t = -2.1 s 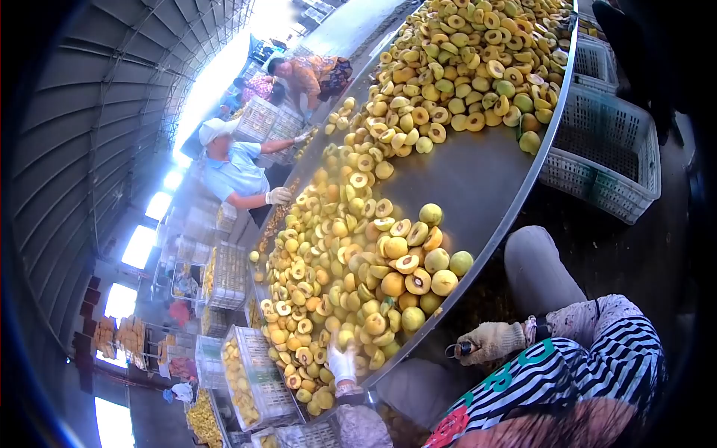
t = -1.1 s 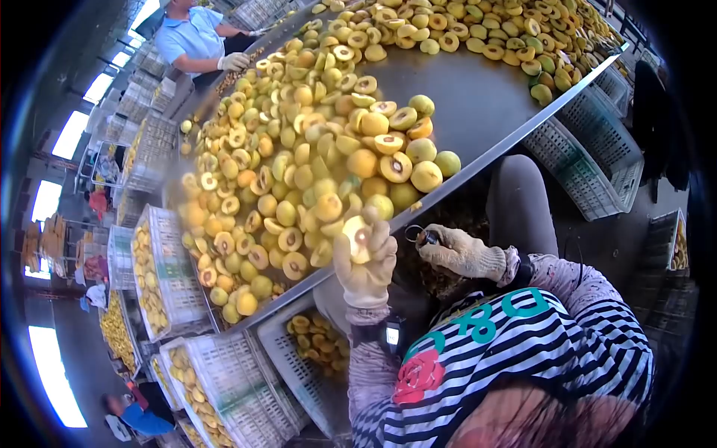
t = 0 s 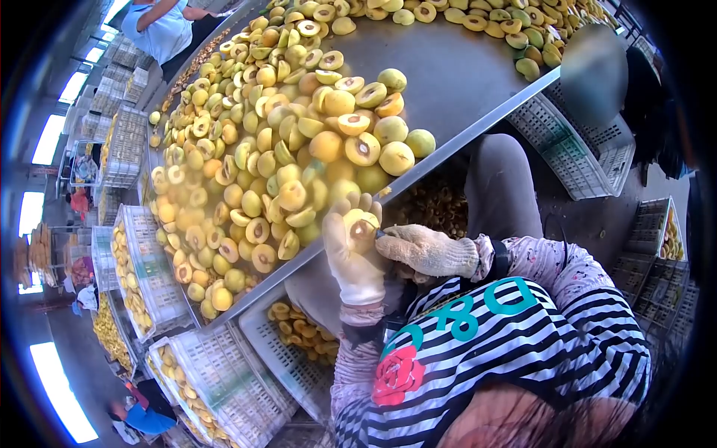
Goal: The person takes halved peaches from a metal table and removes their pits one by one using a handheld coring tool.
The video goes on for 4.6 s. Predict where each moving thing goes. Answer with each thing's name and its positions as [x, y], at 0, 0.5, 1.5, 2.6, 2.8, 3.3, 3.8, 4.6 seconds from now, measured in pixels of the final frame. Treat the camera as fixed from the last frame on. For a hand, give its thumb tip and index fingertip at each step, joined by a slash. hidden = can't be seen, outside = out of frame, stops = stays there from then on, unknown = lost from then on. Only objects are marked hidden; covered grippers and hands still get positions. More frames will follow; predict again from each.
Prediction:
metal loop coring tool: [380, 234] [381, 237] [369, 264] [380, 253] [385, 246] [374, 261] [393, 272] [368, 260]
yellow peach half: [361, 228] [363, 230] [345, 253] [356, 243] [368, 238] [359, 250] [346, 238] hidden
yellow peach half: [264, 258] [264, 258] [264, 258] [264, 258] [264, 258] [264, 258] [264, 258] [330, 242]
left hand: [326, 219]/[341, 204] [327, 214]/[353, 207] [325, 225]/[355, 246] [333, 227]/[341, 221] [333, 220]/[352, 212] [353, 225]/[367, 212] [317, 223]/[337, 207] [324, 235]/[317, 228]
right hand: [378, 242]/[385, 263] [378, 252]/[381, 264] [377, 254]/[395, 284] [380, 266]/[392, 282] [382, 257]/[389, 272] [373, 268]/[391, 287] [397, 293]/[404, 289] [377, 275]/[391, 286]

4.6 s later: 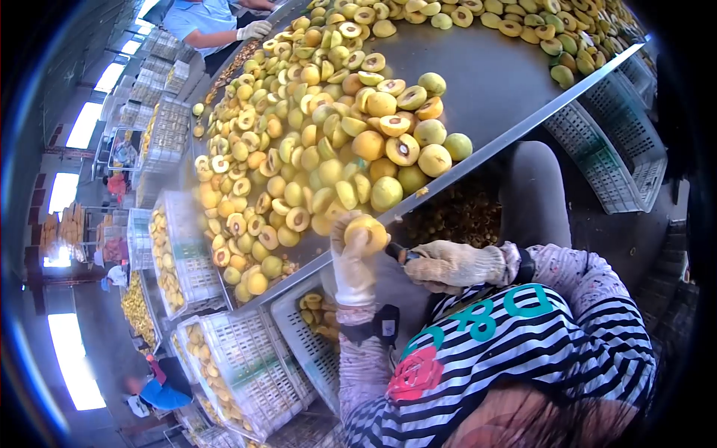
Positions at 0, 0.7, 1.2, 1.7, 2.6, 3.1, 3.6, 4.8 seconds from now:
metal loop coring tool: [400, 254] [406, 241] [408, 243] [400, 242] [386, 258] [407, 253] [426, 240] [404, 249]
yellow peach half: [366, 235] [389, 233] [394, 233] [385, 234] [389, 246] [402, 236] [425, 212] hidden
left hand: [362, 228]/[355, 222] [362, 220]/[379, 212] [374, 228]/[393, 217] [356, 214]/[384, 212] [390, 224]/[402, 247] [379, 219]/[400, 215] [409, 191]/[422, 165] [303, 272]/[301, 268]
right hand: [407, 269]/[420, 282] [400, 257]/[405, 265] [402, 259]/[407, 267] [395, 254]/[409, 273] [386, 262]/[406, 284] [417, 251]/[438, 278] [440, 232]/[457, 266] [411, 259]/[416, 259]

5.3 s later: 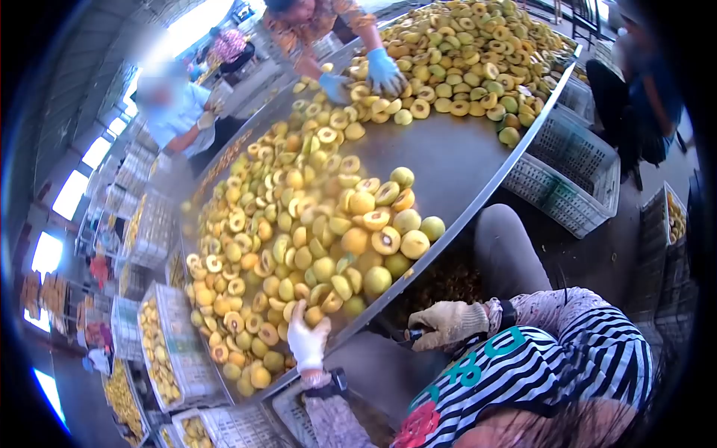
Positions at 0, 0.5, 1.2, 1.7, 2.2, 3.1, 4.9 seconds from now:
metal loop coring tool: [411, 334] [416, 296] [426, 285] [417, 293] [410, 306] [403, 306] [417, 303]
yellow peach half: [315, 317] [388, 292] [407, 290] [409, 297] [385, 300] [389, 297] hidden
yellow peach half: [333, 301] [333, 301] [333, 301] [333, 301] [333, 301] [333, 301] [383, 299]
left hand: [325, 319]/[305, 303] [359, 285]/[373, 270] [401, 282]/[403, 271] [402, 279]/[413, 273] [355, 294]/[371, 275] [368, 278]/[378, 263] [363, 290]/[373, 278]
right hand: [416, 346]/[420, 335] [419, 310]/[419, 313] [425, 297]/[425, 279] [425, 310]/[422, 298] [413, 317]/[410, 318] [400, 314]/[403, 323] [418, 313]/[421, 324]

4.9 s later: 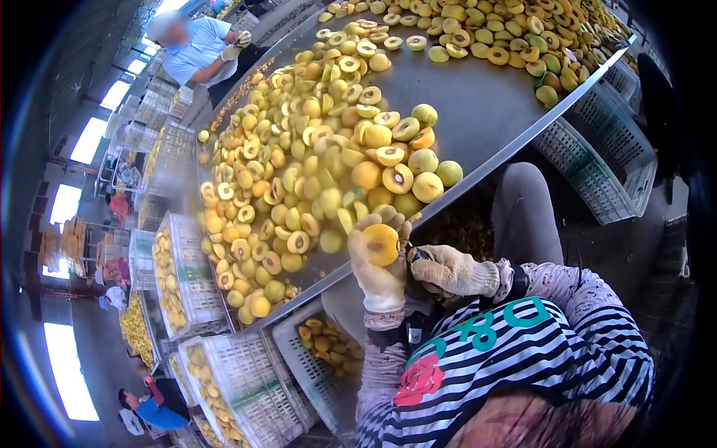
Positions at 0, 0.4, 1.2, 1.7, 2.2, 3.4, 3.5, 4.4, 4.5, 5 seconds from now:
metal loop coring tool: [416, 254] [398, 264] [408, 267] [408, 263] [399, 280] [416, 258] [410, 264] [410, 229] [414, 226] [438, 213]
yellow peach half: [380, 244] [383, 259] [395, 262] [393, 255] [398, 264] hidden hidden hidden hidden hidden
yellow peach half: [332, 240] [332, 240] [332, 240] [332, 240] [332, 240] [347, 237] [375, 251] [394, 242] [397, 241] [415, 223]
left hand: [361, 231]/[374, 219] [341, 250]/[371, 237] [387, 242]/[394, 239] [374, 238]/[384, 222] [382, 245]/[387, 223] [342, 242]/[341, 217] [358, 253]/[365, 227] [390, 251]/[377, 228] [395, 250]/[376, 223] [411, 234]/[400, 222]
right hand: [414, 265]/[417, 277] [393, 279]/[395, 269] [403, 283]/[406, 278] [405, 273]/[414, 288] [400, 285]/[418, 303] [417, 272]/[424, 281] [409, 277]/[406, 276] [401, 248]/[402, 244] [402, 247]/[401, 243] [421, 231]/[424, 219]

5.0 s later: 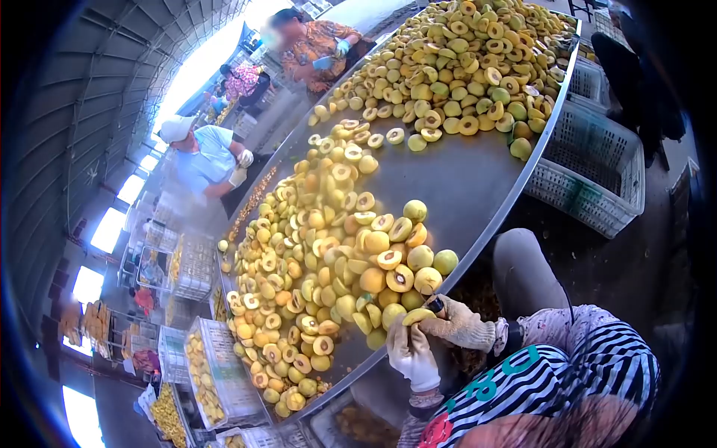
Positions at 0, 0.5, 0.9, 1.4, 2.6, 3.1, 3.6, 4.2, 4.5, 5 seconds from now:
metal loop coring tool: [435, 305] [441, 298] [436, 293] [421, 322] [403, 349] [403, 357] [412, 363] [416, 344] [414, 351] [428, 343]
yellow peach half: [418, 317] [425, 308] [421, 324] [395, 350] [378, 342] [380, 349] [406, 345] [401, 336] [369, 384] hidden
left hand: [416, 327]/[405, 318] [416, 320]/[409, 314] [446, 334]/[440, 334] [374, 342]/[391, 327] [362, 341]/[382, 330] [364, 349]/[389, 338] [389, 320]/[409, 332] [389, 337]/[406, 323] [358, 372]/[375, 367] [385, 329]/[360, 322]
right hand: [422, 324]/[425, 312] [428, 316]/[429, 297] [424, 307]/[428, 320] [415, 337]/[413, 336] [402, 355]/[419, 365] [401, 364]/[419, 371] [418, 365]/[437, 374] [411, 359]/[411, 343] [422, 377]/[431, 373] [423, 357]/[429, 353]

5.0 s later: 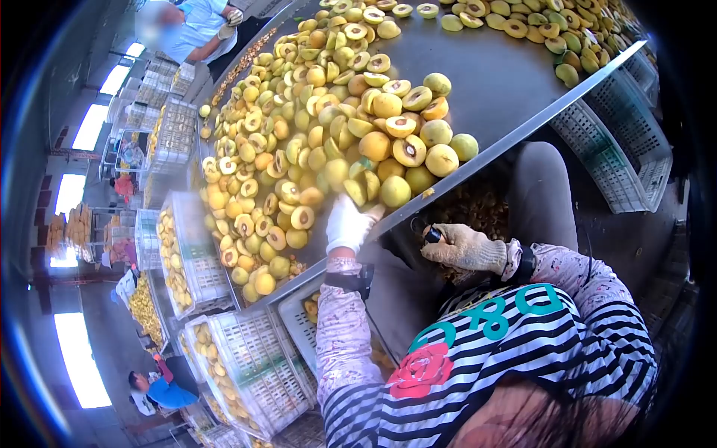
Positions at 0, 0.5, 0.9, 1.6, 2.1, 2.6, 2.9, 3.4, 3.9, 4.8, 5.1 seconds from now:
metal loop coring tool: [432, 235] [430, 234] [420, 235] [411, 243] [409, 252] [393, 265] [402, 261] [412, 271] [433, 250] [388, 249] [401, 230]
yellow peach half: [354, 192] [388, 229] [403, 226] [392, 231] [391, 246] [378, 250] [389, 247] [401, 250] [436, 227] [372, 252] [384, 246]
left hand: [380, 208]/[351, 195] [349, 221]/[369, 207] [374, 210]/[392, 200] [379, 207]/[392, 191] [387, 224]/[398, 206] [378, 233]/[407, 217] [394, 223]/[421, 210] [390, 233]/[409, 218] [422, 213]/[444, 196] [353, 241]/[363, 224] [369, 240]/[382, 228]
right hand: [425, 251]/[430, 247] [430, 249]/[432, 257] [413, 249]/[410, 250] [403, 257]/[410, 267] [402, 268]/[415, 280] [396, 267]/[408, 281] [399, 262]/[400, 265] [417, 278]/[438, 294] [444, 247]/[462, 274] [382, 270]/[376, 243] [395, 258]/[390, 249]

